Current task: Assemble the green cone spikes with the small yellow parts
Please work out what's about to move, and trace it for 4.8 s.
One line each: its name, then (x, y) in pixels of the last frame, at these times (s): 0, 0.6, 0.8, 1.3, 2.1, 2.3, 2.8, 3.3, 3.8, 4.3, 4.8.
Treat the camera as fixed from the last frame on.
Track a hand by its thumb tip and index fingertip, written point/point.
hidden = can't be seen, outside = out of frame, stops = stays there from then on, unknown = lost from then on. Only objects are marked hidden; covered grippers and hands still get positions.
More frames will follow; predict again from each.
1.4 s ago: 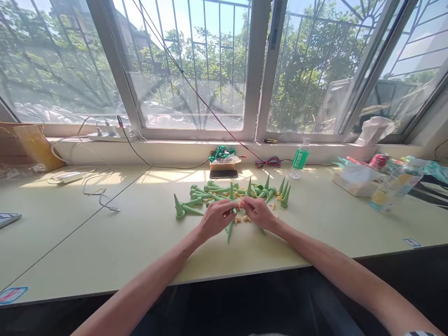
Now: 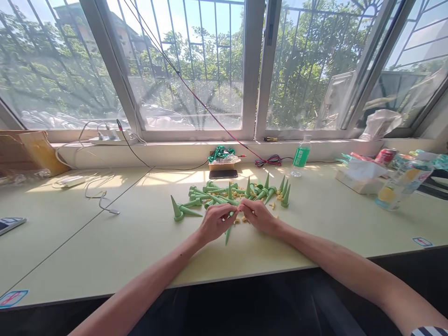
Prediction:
green cone spike: (230, 214) (230, 214) (231, 214) (231, 214) (232, 209) (232, 208) (212, 192) (201, 193) (202, 197) (199, 196) (197, 197)
small yellow plastic part: (238, 208) (238, 207) (238, 207) (239, 206) (239, 202) (240, 202) (219, 187) hidden hidden hidden hidden
left hand: (237, 213)/(238, 215) (237, 212)/(240, 213) (237, 211)/(240, 212) (237, 211)/(240, 212) (237, 211)/(240, 207) (237, 209)/(239, 206) (222, 192)/(219, 196) (207, 197)/(203, 203) (205, 198)/(201, 208) (202, 197)/(200, 202) (202, 198)/(200, 200)
right hand: (240, 206)/(245, 215) (241, 205)/(249, 213) (240, 204)/(249, 213) (240, 203)/(250, 213) (241, 201)/(250, 212) (241, 199)/(251, 211) (238, 210)/(247, 221) (226, 239)/(240, 245) (224, 247)/(240, 249) (224, 245)/(241, 248) (225, 242)/(240, 246)

